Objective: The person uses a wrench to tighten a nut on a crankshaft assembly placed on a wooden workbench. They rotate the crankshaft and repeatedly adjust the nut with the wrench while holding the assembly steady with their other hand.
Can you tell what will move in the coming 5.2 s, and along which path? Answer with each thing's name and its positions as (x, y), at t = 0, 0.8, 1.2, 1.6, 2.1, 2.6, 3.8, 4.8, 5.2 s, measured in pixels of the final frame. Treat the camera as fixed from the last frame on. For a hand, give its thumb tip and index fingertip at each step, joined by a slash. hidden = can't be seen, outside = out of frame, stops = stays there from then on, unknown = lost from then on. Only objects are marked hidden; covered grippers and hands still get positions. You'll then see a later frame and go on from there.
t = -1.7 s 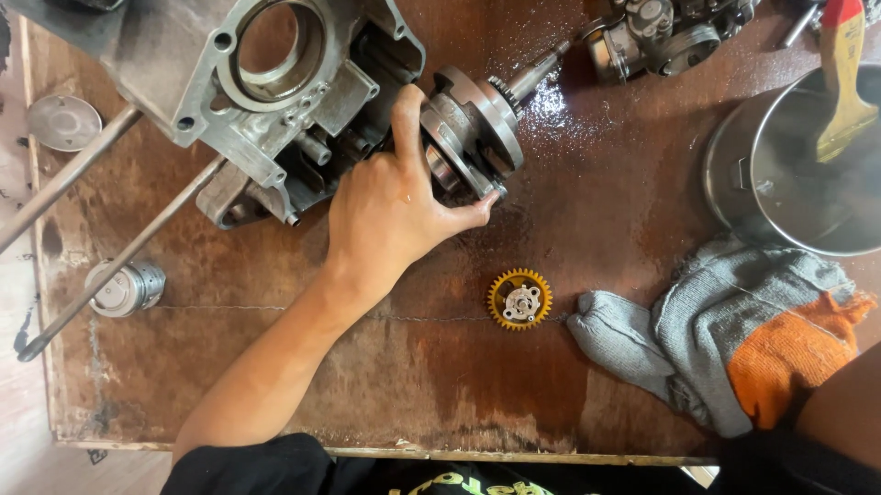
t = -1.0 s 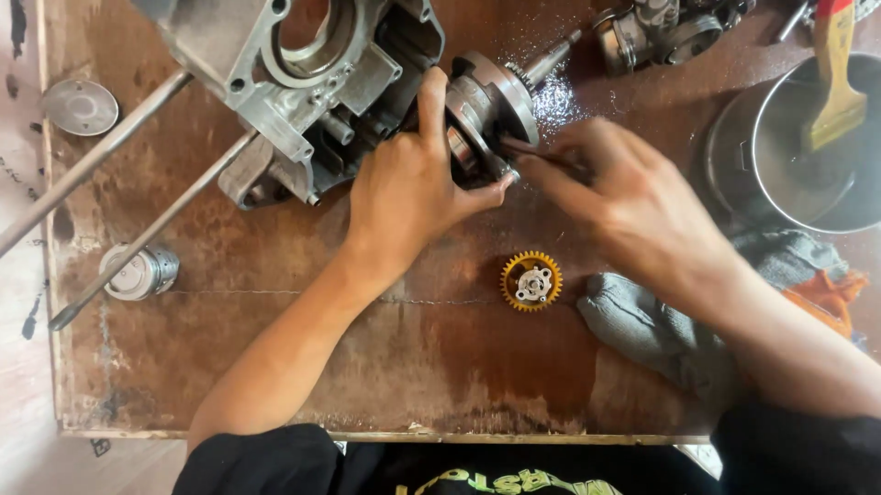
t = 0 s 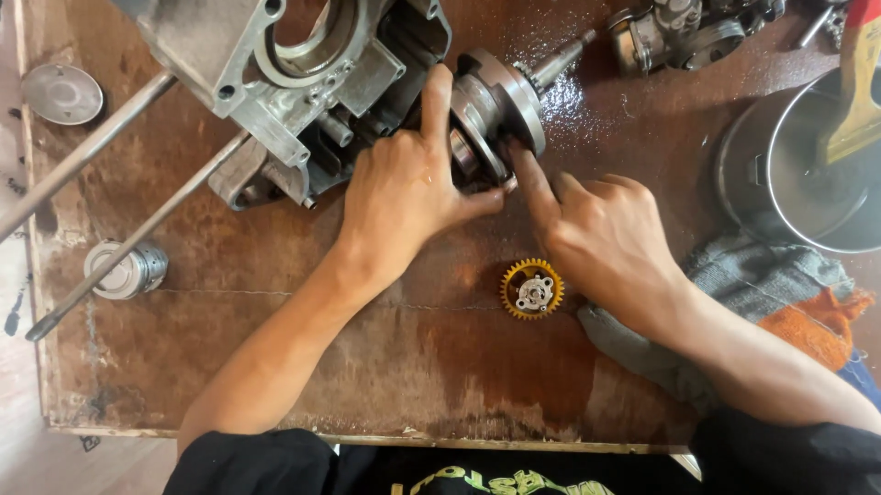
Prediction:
small flat dark tool: (518, 147) (528, 159) (531, 167) (515, 157) (515, 163) (512, 147) (509, 144) (527, 151) (530, 154)
right hand: (563, 211)/(530, 140) (539, 214)/(512, 152) (537, 224)/(512, 153) (546, 194)/(509, 159) (533, 202)/(509, 140) (535, 202)/(503, 144) (543, 211)/(515, 136) (554, 201)/(506, 139) (515, 198)/(511, 132)

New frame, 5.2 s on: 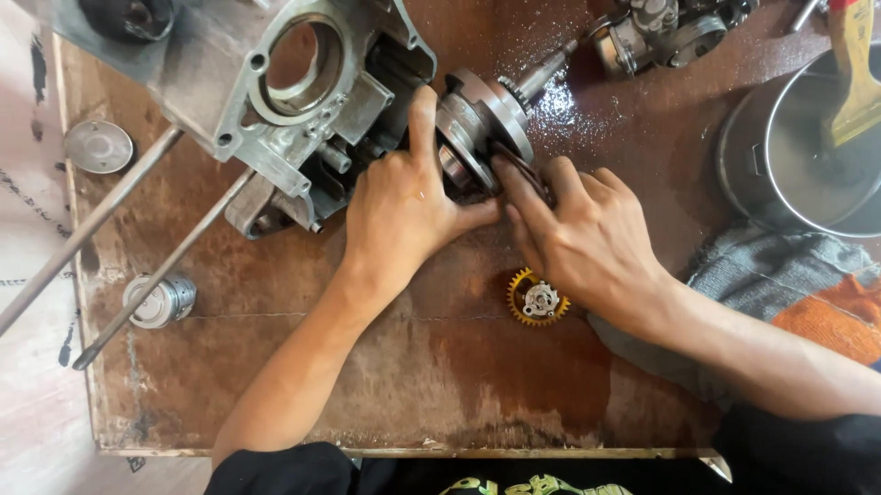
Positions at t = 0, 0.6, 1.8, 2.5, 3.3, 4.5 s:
steel crankshaft assembly: (482, 128) (483, 130) (482, 127) (484, 125) (480, 128) (492, 145)
small flat dark tool: (522, 168) (529, 171) (512, 166) (508, 153) (507, 158) (523, 185)
left hand: (500, 209)/(420, 87) (497, 213)/(423, 90) (502, 207)/(420, 88) (497, 212)/(419, 88) (497, 207)/(417, 92) (502, 212)/(434, 103)
right hand: (511, 211)/(502, 148) (512, 169)/(559, 147) (523, 226)/(498, 162) (542, 211)/(506, 150) (546, 231)/(510, 159) (540, 226)/(518, 179)

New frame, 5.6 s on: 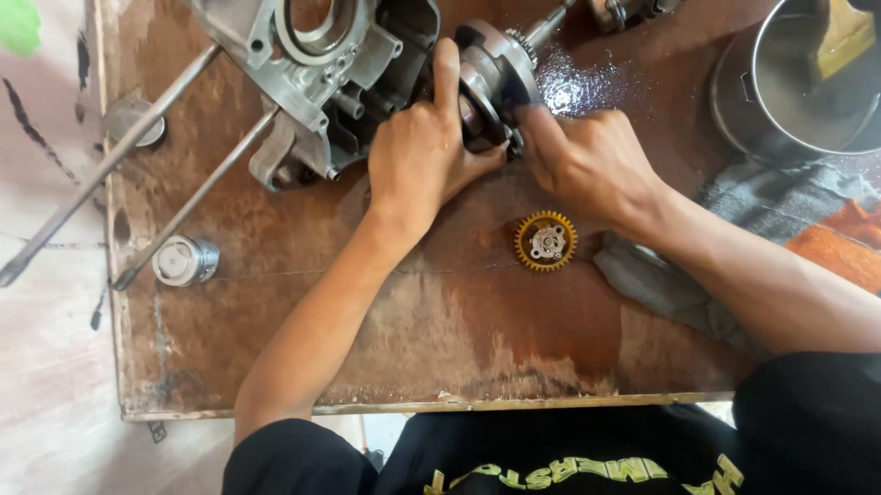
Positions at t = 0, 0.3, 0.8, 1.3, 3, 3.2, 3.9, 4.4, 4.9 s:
left hand: (502, 153)/(433, 35) (499, 154)/(431, 37) (498, 158)/(430, 38) (501, 161)/(425, 41) (504, 148)/(426, 36) (502, 152)/(425, 35) (499, 169)/(423, 46) stops
right hand: (530, 148)/(531, 126) (533, 145)/(513, 108) (520, 133)/(532, 129) (536, 143)/(515, 99) unknown

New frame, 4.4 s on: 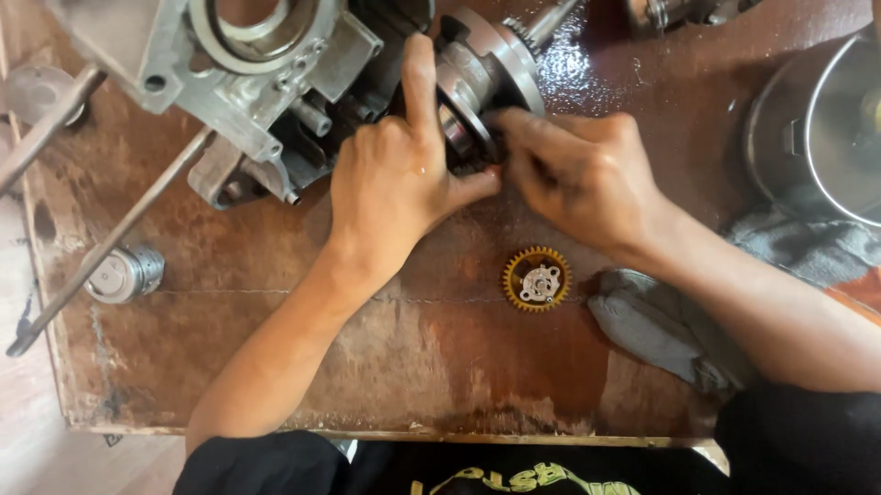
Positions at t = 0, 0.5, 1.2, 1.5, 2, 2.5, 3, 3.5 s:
right hand: (524, 147)/(504, 115) (523, 158)/(510, 128) (521, 159)/(511, 128) (525, 164)/(514, 141) (533, 180)/(520, 147) (539, 152)/(519, 121) (527, 164)/(510, 122) (519, 164)/(507, 127)

